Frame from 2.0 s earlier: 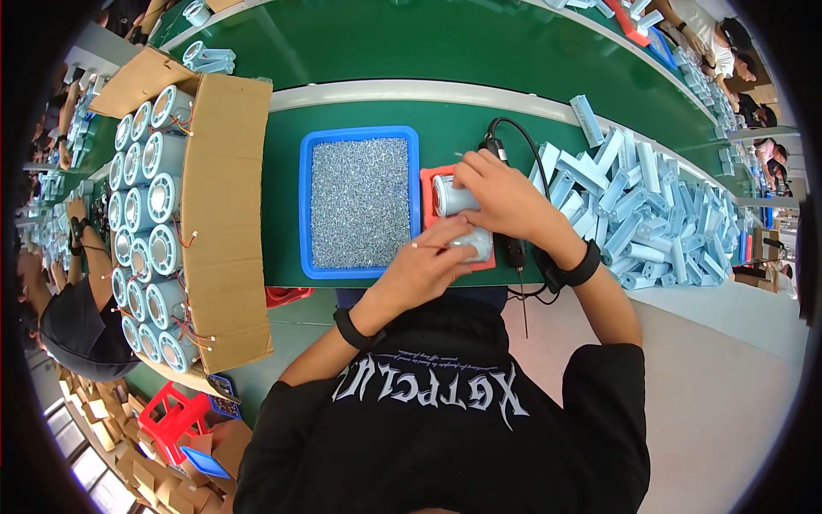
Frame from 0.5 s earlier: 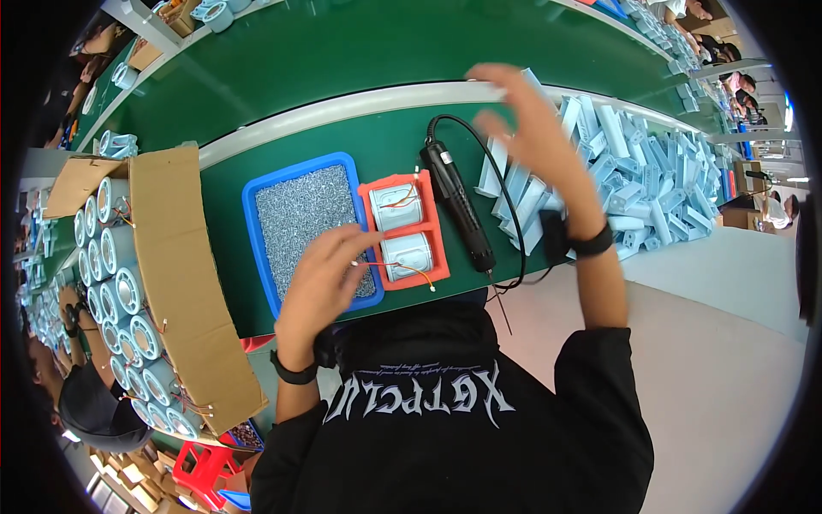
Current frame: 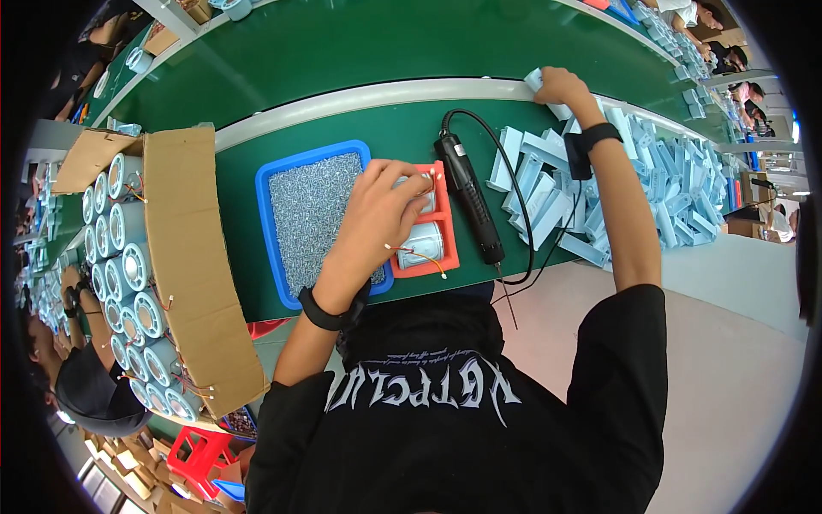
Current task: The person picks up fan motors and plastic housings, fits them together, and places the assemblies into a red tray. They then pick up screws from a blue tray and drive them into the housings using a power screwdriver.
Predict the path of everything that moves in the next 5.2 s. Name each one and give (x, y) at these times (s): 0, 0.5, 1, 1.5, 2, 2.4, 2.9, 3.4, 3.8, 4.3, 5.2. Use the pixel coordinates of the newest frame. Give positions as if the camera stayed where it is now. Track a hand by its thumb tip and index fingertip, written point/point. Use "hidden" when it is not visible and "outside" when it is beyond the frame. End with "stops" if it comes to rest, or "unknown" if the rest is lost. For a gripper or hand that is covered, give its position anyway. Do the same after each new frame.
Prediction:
light blue plastic handle housing: (546, 93) (488, 185) (460, 191) (451, 191) (422, 187) (404, 186) (413, 183) stops
light blue plastic handle housing: hidden hidden hidden hidden hidden hidden (573, 243) (573, 243) (572, 244) (592, 267) (444, 265)
left hand: (417, 200)/(424, 181) (421, 189)/(430, 182) (426, 207)/(429, 193) (422, 215)/(425, 200) (407, 220)/(400, 172) (412, 219)/(399, 183) (411, 216)/(395, 182) (397, 264)/(412, 231) (420, 269)/(445, 247) (432, 266)/(443, 252) (436, 257)/(437, 246)
right hand: (537, 96)/(542, 77) (499, 193)/(499, 127) (457, 231)/(479, 154) (452, 238)/(464, 162) (419, 209)/(415, 171) (418, 206)/(413, 175) (414, 212)/(405, 175) (575, 204)/(574, 187) (574, 254)/(579, 238) (575, 254)/(601, 240) (451, 275)/(519, 175)

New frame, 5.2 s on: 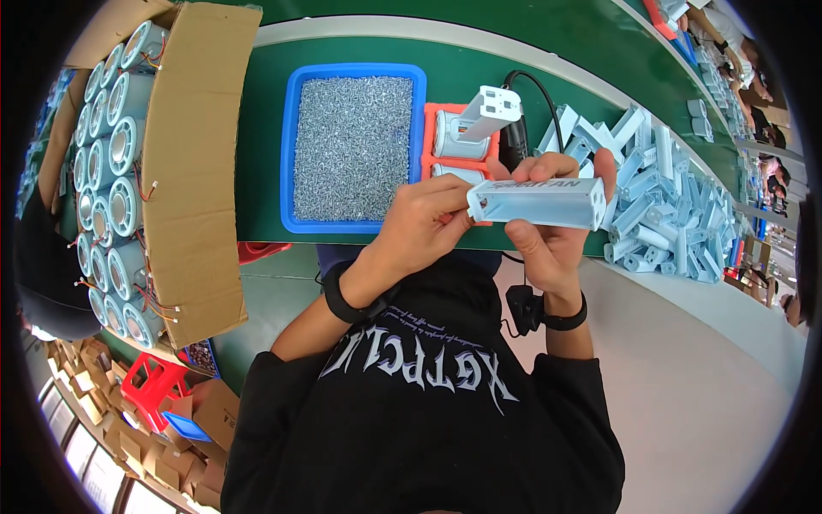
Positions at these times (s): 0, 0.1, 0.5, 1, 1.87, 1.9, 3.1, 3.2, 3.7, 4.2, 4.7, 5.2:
light blue plastic handle housing: (537, 203) (535, 210) (519, 210) (483, 205) (476, 206) (474, 205) (492, 206) stops
black power screwdriver: (514, 144) (514, 144) (514, 144) (514, 144) (514, 144) (514, 144) (748, 329) (742, 320) (724, 280) (724, 274) (723, 279) (711, 254)
left hand: (476, 209)/(481, 197) (475, 210)/(479, 199) (465, 211)/(473, 185) (445, 215)/(455, 168) (448, 204)/(449, 169) (446, 203)/(445, 167) (458, 208)/(461, 202) (466, 209)/(470, 204) (471, 205)/(472, 202) (469, 203)/(471, 199) (472, 206)/(473, 199) (471, 213)/(466, 207)
right hand: (506, 226)/(606, 145) (497, 233)/(606, 157) (483, 234)/(564, 165) (479, 212)/(477, 182) (483, 212)/(480, 179) (494, 209)/(493, 175) unknown

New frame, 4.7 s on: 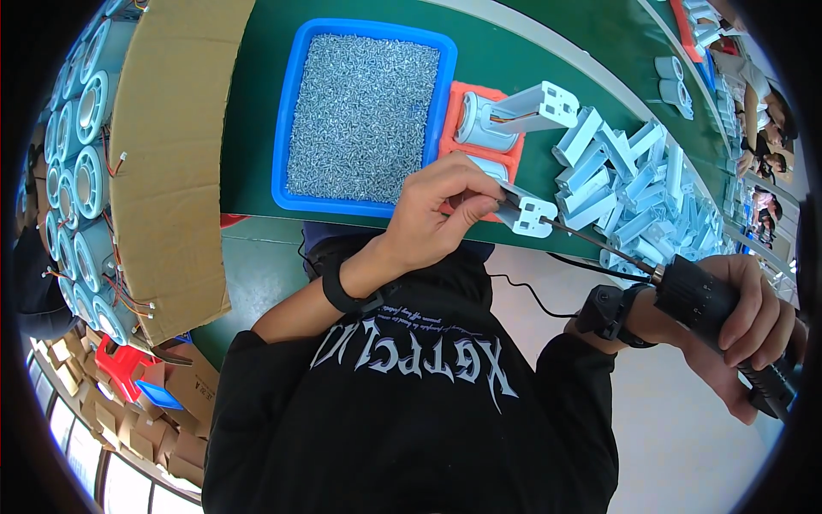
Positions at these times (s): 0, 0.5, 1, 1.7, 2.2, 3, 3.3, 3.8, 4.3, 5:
black power screwdriver: (727, 328) (721, 302) (720, 288) (676, 327) (676, 322) (721, 325) (716, 319) (694, 344) (685, 332) (682, 312)
left hand: (492, 201)/(494, 195) (487, 208)/(485, 201) (459, 202)/(458, 194) (471, 195)/(469, 185) (471, 197)/(470, 186) (481, 205)/(473, 196) (482, 207)/(476, 198) (425, 172)/(423, 160) (402, 173)/(401, 165) (467, 185)/(477, 170)
right hand: (745, 421)/(786, 357) (746, 389)/(786, 315) (751, 370)/(783, 296) (683, 388)/(771, 394) (696, 389)/(779, 379) (738, 408)/(784, 348) (739, 406)/(787, 341) (703, 441)/(774, 394) (686, 457)/(757, 395) (691, 444)/(763, 376)

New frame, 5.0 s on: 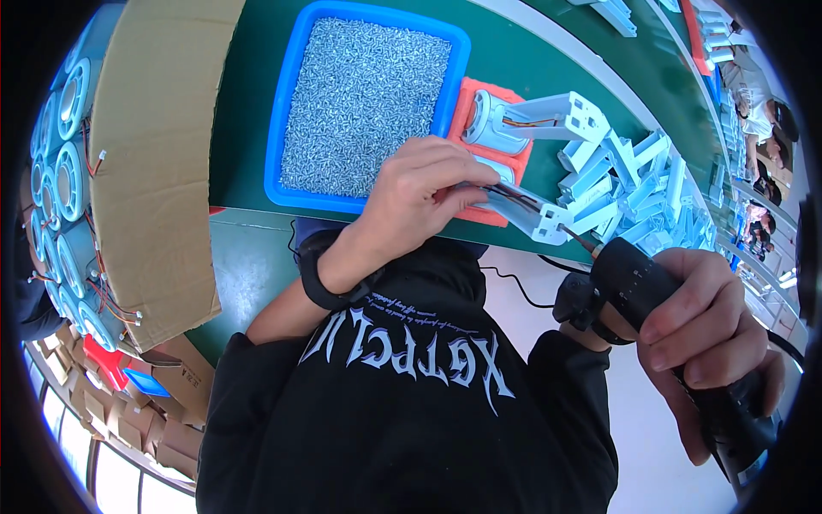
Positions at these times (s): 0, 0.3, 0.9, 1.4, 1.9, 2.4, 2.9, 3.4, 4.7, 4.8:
black power screwdriver: (687, 350) (709, 308) (717, 339) (714, 353) (704, 380) (679, 388) (679, 392) (694, 381) (748, 262) (746, 271)
left hand: (475, 188)/(487, 174) (473, 192)/(480, 175) (481, 216)/(487, 206) (481, 214)/(496, 204) (490, 220)/(495, 209) (390, 171)/(397, 160) (450, 173)/(463, 163) (471, 189)/(482, 178) (482, 121)/(502, 112) (434, 121)/(444, 111)
right hand: (678, 465)/(750, 418) (704, 435)/(776, 345) (730, 426)/(781, 367) (720, 442)/(778, 388) (693, 464)/(761, 421) (657, 481)/(746, 448) (676, 440)/(739, 444) (706, 468)/(744, 451) unknown

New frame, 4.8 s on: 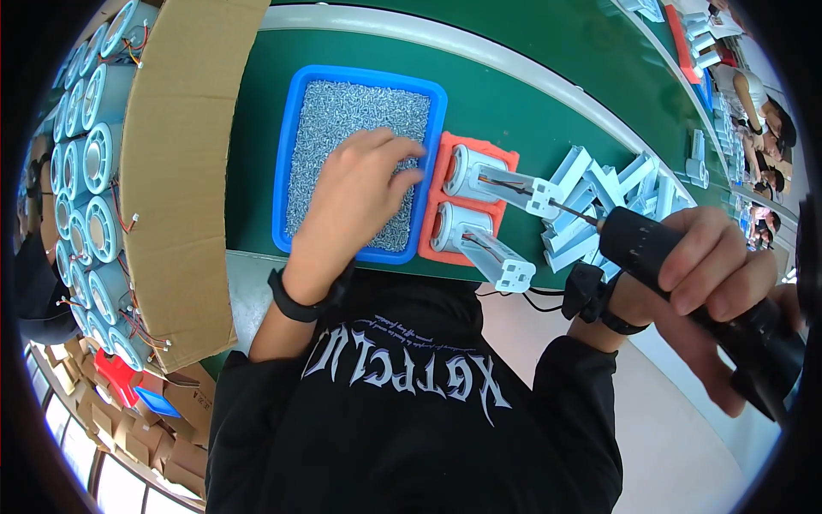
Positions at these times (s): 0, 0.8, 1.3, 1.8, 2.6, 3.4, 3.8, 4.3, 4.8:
black power screwdriver: (703, 298) (692, 300) (724, 281) (738, 300) (701, 306) (704, 255) (733, 281) (731, 303) (701, 308)
left hand: (411, 176)/(419, 167) (458, 188)/(460, 177) (473, 185)/(481, 175) (477, 196)/(487, 187) (407, 187)/(403, 183) (468, 179)/(469, 166) (470, 187)/(479, 180) (472, 193)/(479, 164) (467, 203)/(482, 167)
right hand: (707, 438)/(790, 322) (689, 446)/(788, 333) (705, 395)/(785, 264) (737, 398)/(800, 282) unknown

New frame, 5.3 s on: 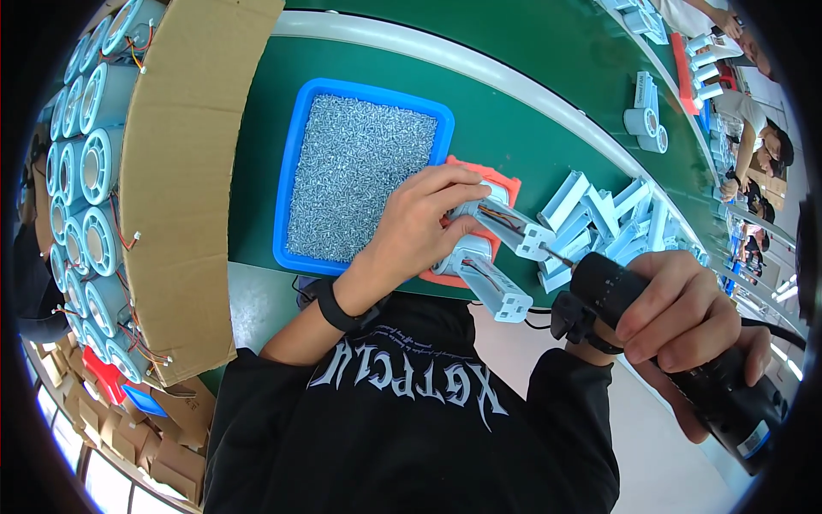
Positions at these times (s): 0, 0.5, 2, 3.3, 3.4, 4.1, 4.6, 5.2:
light blue cylindrical fan motor: (480, 204) (480, 204) (480, 204) outside outside hidden hidden hidden
light blue cylindrical fan motor: (464, 256) (464, 256) (464, 256) outside outside hidden hidden hidden
black power screwdriver: (674, 350) (688, 353) (712, 343) (508, 220) (509, 218) (498, 218) (517, 214) (540, 309)
pair of light blue assembled fans: (645, 118) (645, 118) (645, 118) (645, 118) (645, 118) (645, 118) (578, 23) (634, 268)
left hand: (470, 225)/(486, 192) (471, 226)/(487, 191) (433, 215)/(454, 188) unknown
right hand: (671, 455)/(752, 377) (691, 460)/(758, 392) (739, 394)/(761, 293) (481, 229)/(498, 206) (482, 228)/(499, 205) (481, 230)/(497, 210) (504, 219)/(542, 184) (573, 250)/(588, 186)

